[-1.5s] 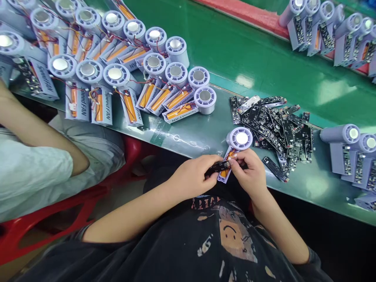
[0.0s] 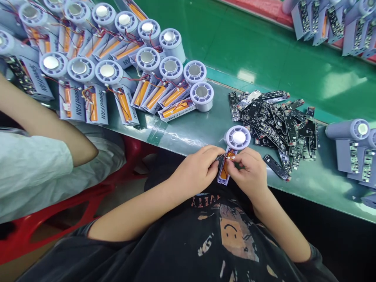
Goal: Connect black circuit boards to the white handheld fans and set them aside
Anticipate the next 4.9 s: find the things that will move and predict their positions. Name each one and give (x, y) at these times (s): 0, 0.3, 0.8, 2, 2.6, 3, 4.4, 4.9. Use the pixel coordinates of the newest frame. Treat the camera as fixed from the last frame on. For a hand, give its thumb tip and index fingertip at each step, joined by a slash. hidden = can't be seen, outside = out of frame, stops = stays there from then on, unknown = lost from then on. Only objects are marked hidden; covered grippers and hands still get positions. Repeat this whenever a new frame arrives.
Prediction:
black circuit board: (221, 164) (216, 161) (214, 159) (216, 158) (215, 159) (218, 154) (216, 160) (218, 155)
left hand: (215, 161)/(226, 155) (216, 163)/(227, 156) (216, 162)/(226, 155) (221, 159)/(225, 153) (224, 160)/(226, 162) (224, 157)/(225, 164) (223, 162)/(230, 156) (217, 158)/(226, 157)
right hand: (230, 158)/(231, 166) (230, 158)/(228, 166) (225, 160)/(228, 154) (233, 160)/(227, 159) (230, 161)/(227, 161) (229, 159)/(227, 159) (232, 155)/(229, 158) (237, 157)/(233, 155)

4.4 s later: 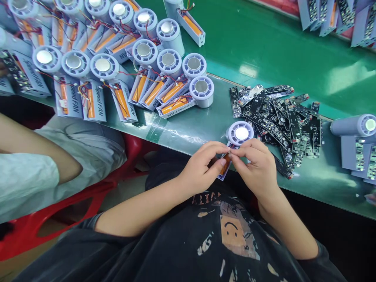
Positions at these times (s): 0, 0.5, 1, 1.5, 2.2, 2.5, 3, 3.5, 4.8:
black circuit board: (217, 157) (219, 152) (218, 150) (219, 150) (218, 154) (217, 156) (223, 163) (230, 171) (242, 176)
left hand: (223, 160)/(231, 153) (218, 155)/(226, 154) (222, 154)/(226, 156) (226, 155)/(227, 156) (222, 156)/(231, 147) (222, 158)/(232, 151) (226, 163)/(237, 155) (229, 202)/(244, 154) (230, 156)/(230, 154)
right hand: (233, 152)/(230, 155) (238, 154)/(234, 153) (232, 158)/(229, 160) (232, 157)/(229, 156) (234, 149)/(231, 156) (233, 150)/(230, 156) (233, 152)/(232, 155) (226, 171)/(235, 178) (238, 173)/(232, 178)

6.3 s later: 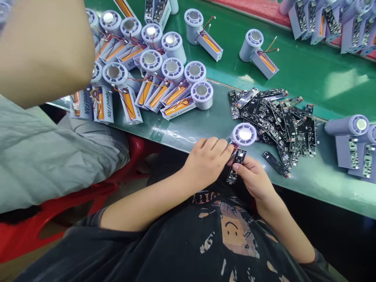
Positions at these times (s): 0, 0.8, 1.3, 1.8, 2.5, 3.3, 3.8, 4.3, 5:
black circuit board: (236, 167) (244, 167) (245, 167) stops
left hand: (227, 155)/(231, 147) (227, 157)/(232, 148) (231, 148)/(249, 128) (233, 144)/(242, 125) (232, 154)/(233, 149) (231, 156)/(230, 150) (232, 158)/(231, 152) (232, 158)/(230, 151) (232, 159)/(233, 149)
right hand: (233, 164)/(227, 164) (242, 158)/(237, 164) stops

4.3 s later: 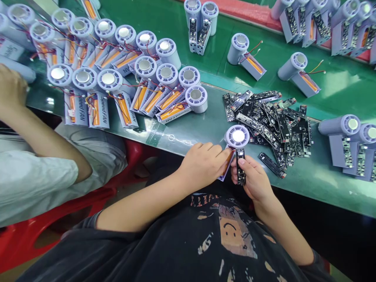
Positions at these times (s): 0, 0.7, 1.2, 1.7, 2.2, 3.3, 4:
white handheld fan with orange battery: (233, 146) (234, 144) (235, 148) (233, 151) (233, 152) (232, 155) (223, 153)
black circuit board: (241, 167) (241, 167) (245, 160) (246, 164) (246, 163) (248, 161) (241, 162)
left hand: (227, 160)/(226, 154) (227, 161)/(229, 151) (226, 145)/(251, 139) (227, 150)/(231, 137) (227, 150)/(231, 138) (233, 156)/(234, 152) (224, 154)/(226, 151)
right hand: (238, 158)/(232, 166) (237, 158)/(235, 165) (238, 161)/(247, 153) (241, 164)/(239, 157) (239, 162)/(237, 154) (251, 170)/(255, 155) (250, 173)/(250, 163)

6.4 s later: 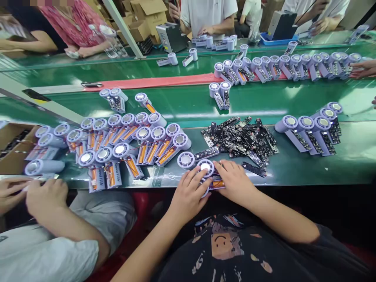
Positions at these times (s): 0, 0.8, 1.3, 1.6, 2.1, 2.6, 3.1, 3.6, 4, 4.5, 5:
white handheld fan with orange battery: (209, 183) (210, 179) (210, 180) (209, 179) (209, 179) (203, 179) (200, 179) (202, 177) (202, 179) (199, 178) (199, 178)
white handheld fan with orange battery: (210, 169) (218, 162) stops
black circuit board: hidden (238, 145) (195, 205) (192, 209) (198, 208) (197, 194) (196, 194) (195, 192) (194, 204) (193, 196) (192, 198)
left hand: (209, 191)/(212, 180) (209, 204)/(212, 195) (202, 213)/(199, 210) (187, 204)/(203, 210) (210, 212)/(207, 208) (208, 195)/(207, 189) (205, 190)/(206, 191) (204, 191)/(204, 189) (198, 205)/(197, 195) (194, 203)/(198, 188) (194, 200)/(199, 187)
right hand: (221, 185)/(214, 164) (247, 154)/(241, 152) (216, 192)/(213, 188) (217, 186)/(214, 186) (220, 183)/(217, 186) (210, 189)/(208, 190) (206, 189)/(203, 188) (205, 185)/(203, 188) (205, 185)/(205, 188) (199, 186)/(202, 191) (197, 188)/(201, 192)

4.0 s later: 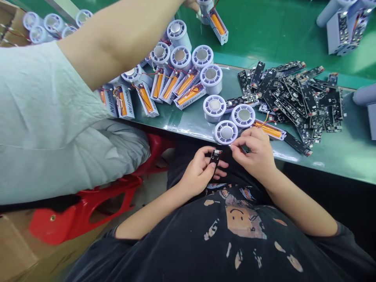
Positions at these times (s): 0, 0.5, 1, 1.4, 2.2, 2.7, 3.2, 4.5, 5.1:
white handheld fan with orange battery: (219, 107) (219, 107) (219, 107) (219, 107) (219, 107) (219, 107) (219, 107) (371, 54) (371, 110)
black circuit board: (240, 101) (240, 101) (240, 101) (240, 101) (240, 101) (240, 101) (240, 101) outside (370, 124)
white handheld fan with orange battery: (231, 136) (229, 135) (228, 134) (228, 136) (226, 143) (227, 141) (236, 131) (239, 130) (239, 130)
black circuit board: (214, 161) (214, 152) (212, 154) (216, 153) (214, 156) (216, 152) (229, 146) (232, 145) (229, 147)
left hand: (219, 163)/(217, 152) (213, 159)/(221, 145) (215, 157)/(223, 145) (219, 155)/(225, 144) (217, 159)/(225, 147) (222, 156)/(222, 143) (237, 153)/(233, 135) (235, 148)/(232, 136) (234, 149)/(230, 136)
right hand: (232, 144)/(231, 148) (225, 144)/(226, 150) (223, 145)/(225, 151) (223, 144)/(223, 148) (245, 144)/(241, 134) (231, 162)/(240, 137) (252, 146)/(252, 130) (351, 84)/(344, 73) (361, 119)/(362, 119)

